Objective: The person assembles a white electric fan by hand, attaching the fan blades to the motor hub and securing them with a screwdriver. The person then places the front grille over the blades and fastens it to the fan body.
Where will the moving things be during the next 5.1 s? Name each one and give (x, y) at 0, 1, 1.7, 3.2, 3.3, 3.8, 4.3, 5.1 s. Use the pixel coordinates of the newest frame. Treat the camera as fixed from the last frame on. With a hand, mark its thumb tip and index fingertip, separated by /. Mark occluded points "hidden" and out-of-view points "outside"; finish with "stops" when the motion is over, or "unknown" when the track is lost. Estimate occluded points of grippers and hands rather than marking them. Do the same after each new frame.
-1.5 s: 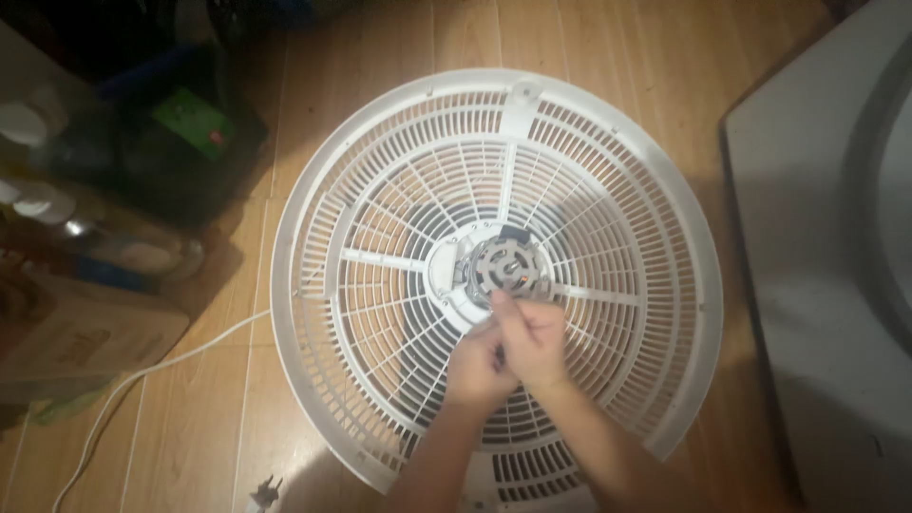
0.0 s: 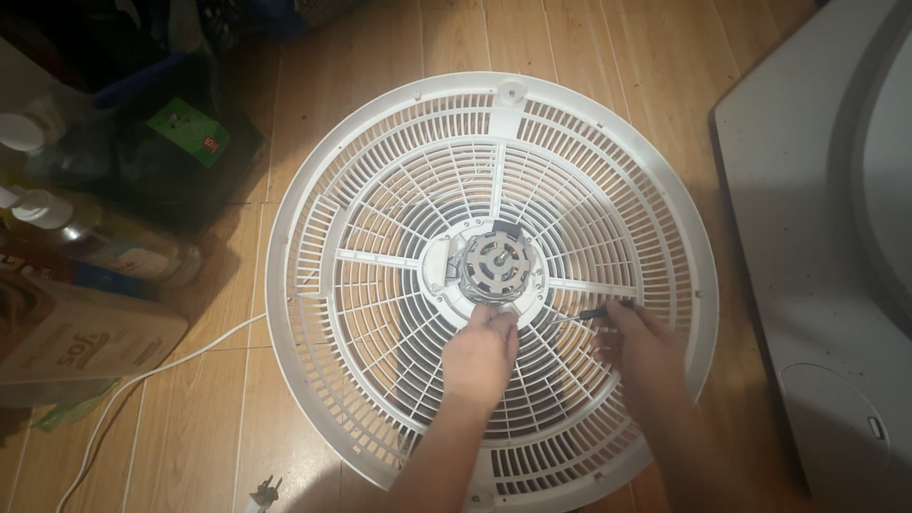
small black-handled screwdriver: (596, 313) (582, 362) (579, 328) hidden (539, 331) (545, 352) (553, 333) (550, 332)
left hand: (514, 330)/(514, 321) (550, 327)/(560, 324) (524, 353)/(525, 356) (526, 349)/(528, 345) (537, 346)/(535, 348) (542, 322)/(560, 327) (535, 330)/(539, 329) (517, 328)/(535, 309)
right hand: (614, 307)/(604, 303) (567, 345)/(570, 362) (564, 328)/(586, 336) (543, 323)/(565, 325) (548, 329)/(569, 332) (563, 349)/(560, 332) (588, 353)/(541, 325) (550, 333)/(530, 313)

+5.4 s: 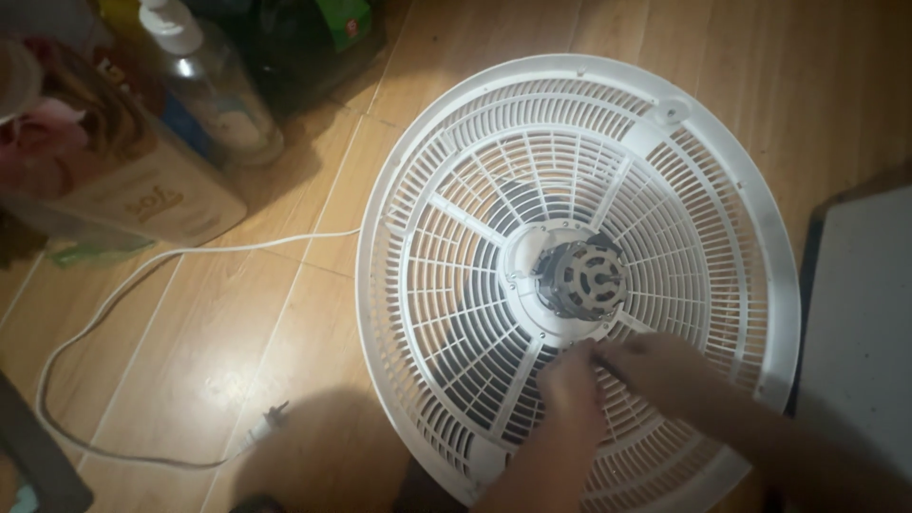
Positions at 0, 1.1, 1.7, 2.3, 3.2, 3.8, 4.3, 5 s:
small black-handled screwdriver: (604, 363) hidden (643, 393) (692, 431) (666, 376) (648, 339) (643, 340) (642, 329)
left hand: (587, 346)/(594, 350) (581, 345)/(585, 336) (563, 342)/(567, 324) (577, 355)/(571, 321) (560, 351)/(570, 332) (570, 319)/(571, 310) (567, 315)/(572, 305) (625, 340)/(632, 320)
right hand: (604, 351)/(612, 369) (634, 351)/(610, 328) (625, 385)/(616, 377) (658, 445)/(649, 435) (638, 453)/(617, 445) (641, 331)/(636, 328) (636, 331)/(632, 331) (630, 310)/(642, 355)

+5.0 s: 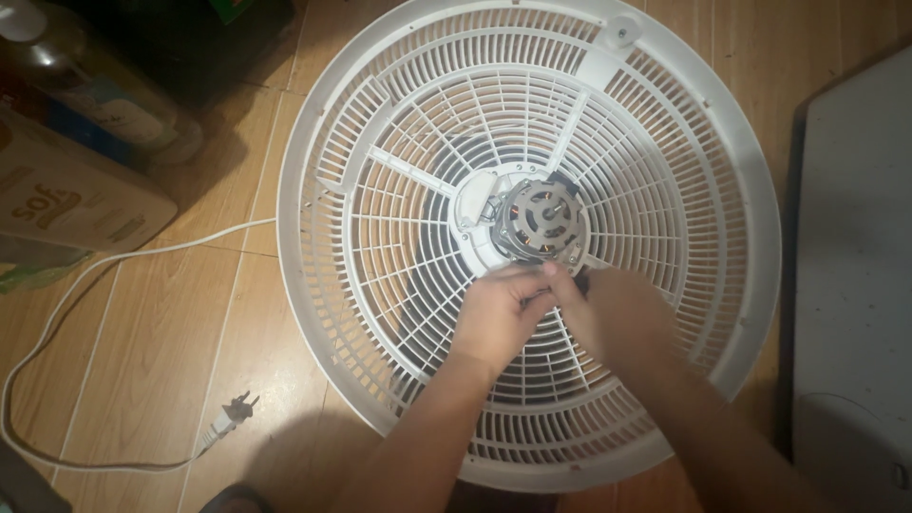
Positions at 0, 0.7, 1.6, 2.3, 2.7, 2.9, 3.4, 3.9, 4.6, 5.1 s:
small black-handled screwdriver: (576, 284) (560, 299) (560, 294) (560, 296) (542, 298) (543, 299) (546, 302) hidden hidden (552, 298)
left hand: (555, 298)/(559, 277) (552, 305)/(554, 289) (544, 299)/(559, 291) (538, 306)/(539, 282) (526, 308)/(534, 279) (537, 303)/(547, 298) (537, 313)/(540, 286) (516, 299)/(543, 294) (525, 298)/(541, 282) (545, 314)/(551, 277)
right hand: (559, 267)/(582, 311) (572, 311)/(569, 312) (568, 311)/(586, 316) (568, 296)/(587, 312) (580, 326)/(575, 312) (559, 303)/(567, 306) (556, 311)/(567, 313) (566, 320)/(576, 322) (561, 308)/(546, 295) (589, 314)/(587, 311)

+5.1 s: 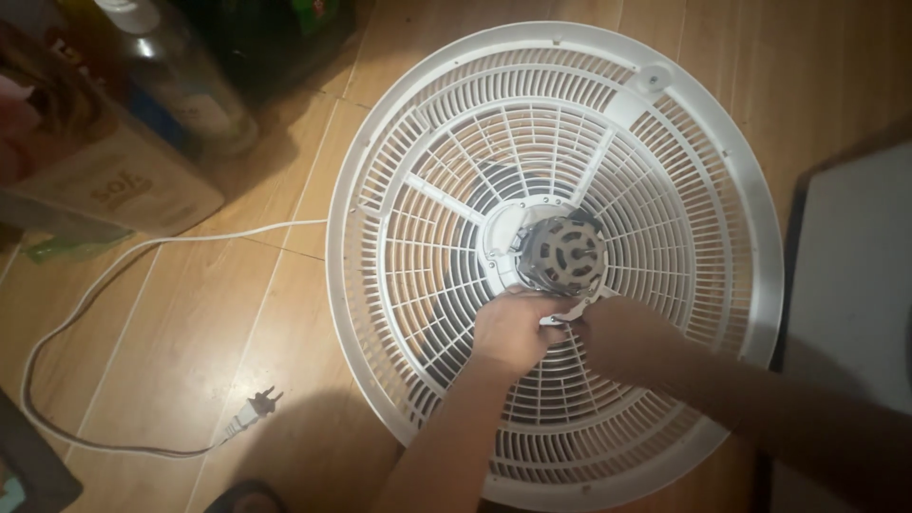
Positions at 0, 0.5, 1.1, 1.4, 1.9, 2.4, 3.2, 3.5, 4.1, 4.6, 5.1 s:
small black-handled screwdriver: (564, 322) (582, 314) (558, 322) (559, 323) (561, 325) (562, 327) (564, 322) (556, 320) (574, 323) (582, 319) (590, 317)
left hand: (563, 336)/(573, 301) (552, 317)/(570, 316) (556, 341)/(565, 301) (553, 342)/(562, 304) (556, 339)/(564, 303) (538, 317)/(557, 318) (549, 322)/(561, 299) (552, 323)/(562, 302) (557, 320)/(569, 316) (555, 323)/(568, 301) (561, 324)/(565, 301)
right hand: (599, 341)/(597, 338) (576, 319)/(596, 342) (593, 348)/(589, 343) (592, 337)/(580, 325) (584, 348)/(585, 341) (570, 337)/(569, 344) (571, 323)/(578, 353) (573, 335)/(575, 333) (583, 333)/(588, 332) (595, 349)/(575, 320) (580, 321)/(586, 319)

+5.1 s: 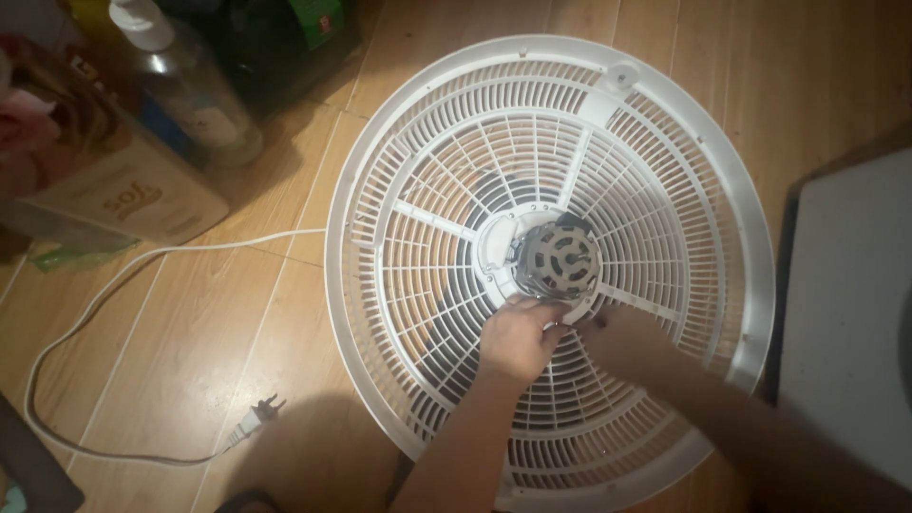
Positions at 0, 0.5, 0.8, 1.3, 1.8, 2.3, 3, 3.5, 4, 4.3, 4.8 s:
small black-handled screwdriver: (593, 322) (593, 330) (593, 340) (575, 339) (583, 337) (585, 338) (589, 341) (622, 355) (595, 346) (596, 346) (606, 355)
left hand: (563, 330)/(567, 307) (563, 330)/(574, 329) (568, 332)/(575, 331) (568, 346)/(573, 336) (575, 338)/(579, 333) (586, 358)/(599, 348) (595, 345)/(595, 330) (601, 349)/(605, 339) (590, 354)/(592, 337) (587, 351)/(579, 338) (579, 364)/(569, 329)
right hand: (583, 326)/(589, 325) (574, 330)/(596, 340) (592, 330)/(596, 350) (593, 352)/(591, 347) (596, 338)/(602, 341) (609, 367)/(605, 360) (613, 349)/(609, 341) (597, 345)/(610, 344) (604, 352)/(586, 330) (597, 351)/(604, 336) (601, 359)/(601, 342)

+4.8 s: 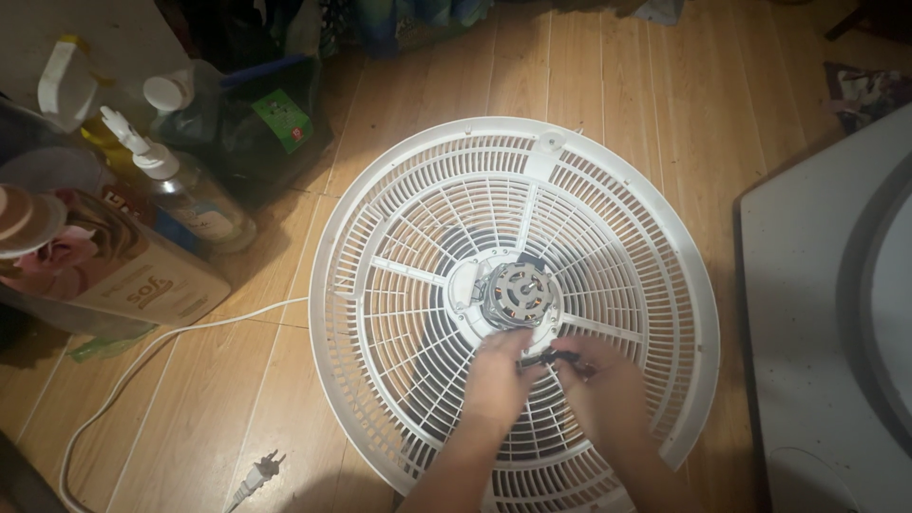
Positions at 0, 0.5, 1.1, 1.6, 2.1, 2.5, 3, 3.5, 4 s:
small black-handled screwdriver: (561, 358) (634, 356) (828, 276) hidden hidden hidden hidden hidden hidden
left hand: (540, 369)/(529, 338) (495, 339)/(502, 331) (739, 181)/(803, 79) unknown
right hand: (557, 362)/(556, 346) (639, 344)/(635, 329) (765, 191)/(709, 211) unknown

